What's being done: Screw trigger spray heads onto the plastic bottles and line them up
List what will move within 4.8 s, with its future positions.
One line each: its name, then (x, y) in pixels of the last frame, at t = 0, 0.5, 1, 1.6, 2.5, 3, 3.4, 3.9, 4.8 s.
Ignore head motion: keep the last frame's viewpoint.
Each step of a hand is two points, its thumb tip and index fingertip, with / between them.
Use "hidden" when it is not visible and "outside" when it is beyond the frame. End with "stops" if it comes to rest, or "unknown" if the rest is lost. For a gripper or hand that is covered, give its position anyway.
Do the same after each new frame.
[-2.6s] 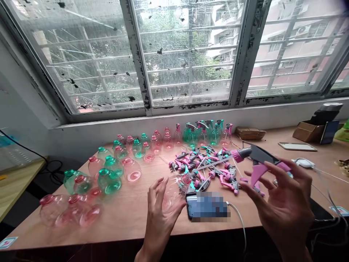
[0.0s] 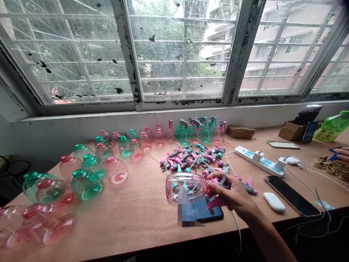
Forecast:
clear pink plastic bottle: (185, 188) (183, 191) (180, 184) (178, 183) (181, 179) (182, 186) (178, 188) (180, 197) (179, 194)
pink and grey trigger spray head: (219, 188) (227, 197) (225, 197) (218, 193) (222, 193) (228, 198) (230, 206) (235, 211) (234, 209)
right hand: (205, 182)/(208, 181) (210, 199)/(214, 189) (206, 200)/(208, 189) (199, 196)/(205, 191) (204, 195)/(208, 191) (208, 204)/(212, 193) (209, 211)/(211, 196) (210, 214)/(211, 202) (215, 210)/(214, 201)

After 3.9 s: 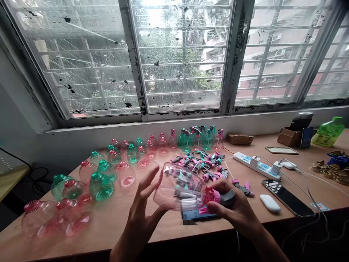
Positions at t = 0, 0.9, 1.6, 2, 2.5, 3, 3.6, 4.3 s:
clear pink plastic bottle: (179, 188) (179, 186) (176, 185) (178, 182) (178, 177) (180, 180) (177, 181) (182, 180)
pink and grey trigger spray head: (222, 199) (221, 197) (216, 196) (214, 189) (217, 186) (217, 187) (213, 189) (214, 193)
left hand: (168, 202)/(161, 181) (164, 197)/(159, 179) (170, 199)/(161, 174) (169, 192)/(164, 174) (167, 189)/(164, 173) (166, 193)/(162, 175) (174, 203)/(163, 174) (171, 197)/(164, 175)
right hand: (204, 201)/(205, 194) (206, 197)/(207, 192) (199, 198)/(203, 191) (200, 189)/(203, 185) (200, 189)/(205, 184) (202, 189)/(205, 186) (198, 190)/(202, 188) (204, 178)/(206, 187)

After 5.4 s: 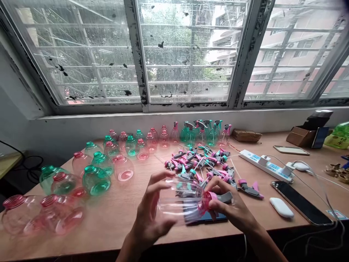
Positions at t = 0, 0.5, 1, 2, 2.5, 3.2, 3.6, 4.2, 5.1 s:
clear pink plastic bottle: (179, 202) (189, 138) (179, 139) (180, 141) stops
pink and grey trigger spray head: (219, 202) (202, 139) (181, 129) stops
clear pink plastic bottle: (123, 169) (123, 169) (123, 169) (123, 169) (127, 172) (152, 181) (160, 186) (184, 191) (184, 181)
pink and grey trigger spray head: hidden hidden hidden hidden (227, 182) (227, 177) (268, 189) (232, 196) (234, 184)
left hand: (174, 215)/(172, 184) (193, 152)/(193, 148) unknown
right hand: (208, 204)/(207, 195) (199, 141)/(199, 139) (181, 133)/(181, 130) (184, 135)/(186, 126) (261, 183)/(258, 177) (223, 175)/(224, 173) (261, 187)/(252, 183) (220, 185)/(219, 166) (221, 188)/(213, 196)

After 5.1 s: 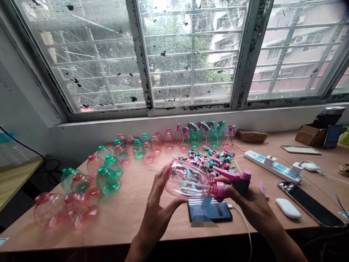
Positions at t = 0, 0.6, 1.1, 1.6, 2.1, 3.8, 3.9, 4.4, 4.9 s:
clear pink plastic bottle: (187, 180) (185, 184) (187, 182) (189, 183) (180, 199) (183, 201) (180, 200) (181, 200) (184, 202)
pink and grey trigger spray head: (233, 183) (253, 219) (257, 206) (259, 205) (254, 235) (238, 198) (235, 200) (238, 203) (249, 208)
left hand: (184, 196)/(168, 166) (178, 199)/(164, 170) (180, 201)/(167, 177) (181, 202)/(168, 174) (152, 225)/(161, 169) (173, 223)/(162, 170) (170, 221)/(159, 169) (172, 206)/(163, 167) (179, 227)/(164, 169)
right hand: (222, 187)/(215, 195) (214, 205)/(220, 191) (218, 200)/(222, 192) (221, 199)/(223, 195) (210, 214)/(215, 202) (212, 194)/(207, 191) (209, 199)/(207, 196) (210, 196)/(214, 198) (215, 199)/(219, 201)

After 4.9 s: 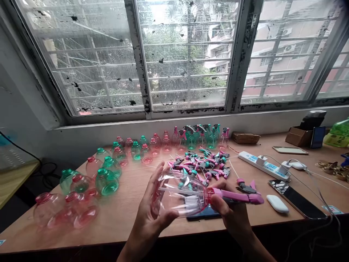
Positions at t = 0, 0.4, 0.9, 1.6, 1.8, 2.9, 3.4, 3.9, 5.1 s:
clear pink plastic bottle: (179, 195) (180, 196) (186, 195) (184, 197) (185, 193) (188, 191) (188, 190) (187, 186) (186, 187)
pink and grey trigger spray head: (235, 197) (235, 195) (239, 190) (241, 193) (237, 188) (242, 188) (236, 184) (239, 185) (236, 185)
left hand: (174, 214)/(161, 166) (177, 219)/(156, 167) (184, 214)/(163, 168) (187, 221)/(160, 167) (182, 211)/(161, 170) (183, 208)/(166, 167) (180, 209)/(163, 170) (181, 210)/(158, 170) (180, 203)/(163, 166)
right hand: (207, 193)/(211, 195) (207, 190)/(212, 197) (212, 189)/(215, 195) (213, 189)/(216, 193) (214, 185)/(214, 193) (216, 183)/(217, 187) (215, 182)/(215, 186) (215, 183)/(216, 187) (210, 185)/(213, 187)

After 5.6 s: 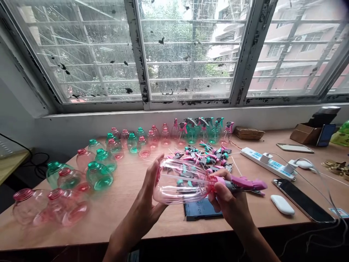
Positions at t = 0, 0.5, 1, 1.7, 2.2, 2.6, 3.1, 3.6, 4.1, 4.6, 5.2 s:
clear pink plastic bottle: (182, 181) (180, 180) (183, 179) (185, 178) (189, 176) (189, 182) (187, 185) stops
pink and grey trigger spray head: (240, 185) (244, 187) (247, 189) (250, 183) (253, 184) (254, 186) (253, 189) (252, 195) (252, 198) (250, 198) (249, 186)
left hand: (175, 199)/(156, 161) (178, 203)/(154, 159) (182, 202)/(155, 157) (180, 196)/(160, 160) (183, 200)/(156, 162) (187, 199)/(160, 159) (183, 208)/(155, 160) (186, 217)/(158, 160) (184, 213)/(159, 160) (186, 218)/(158, 159) (183, 204)/(162, 160)
right hand: (212, 181)/(212, 183) (213, 183)/(212, 184) (214, 186)/(213, 184) (217, 185)/(217, 181) (219, 184)/(218, 179) (220, 184)/(218, 181) (219, 189)/(220, 185) (216, 194)/(217, 187) (213, 196)/(216, 189) (212, 197)/(216, 190) (217, 185)/(217, 183)

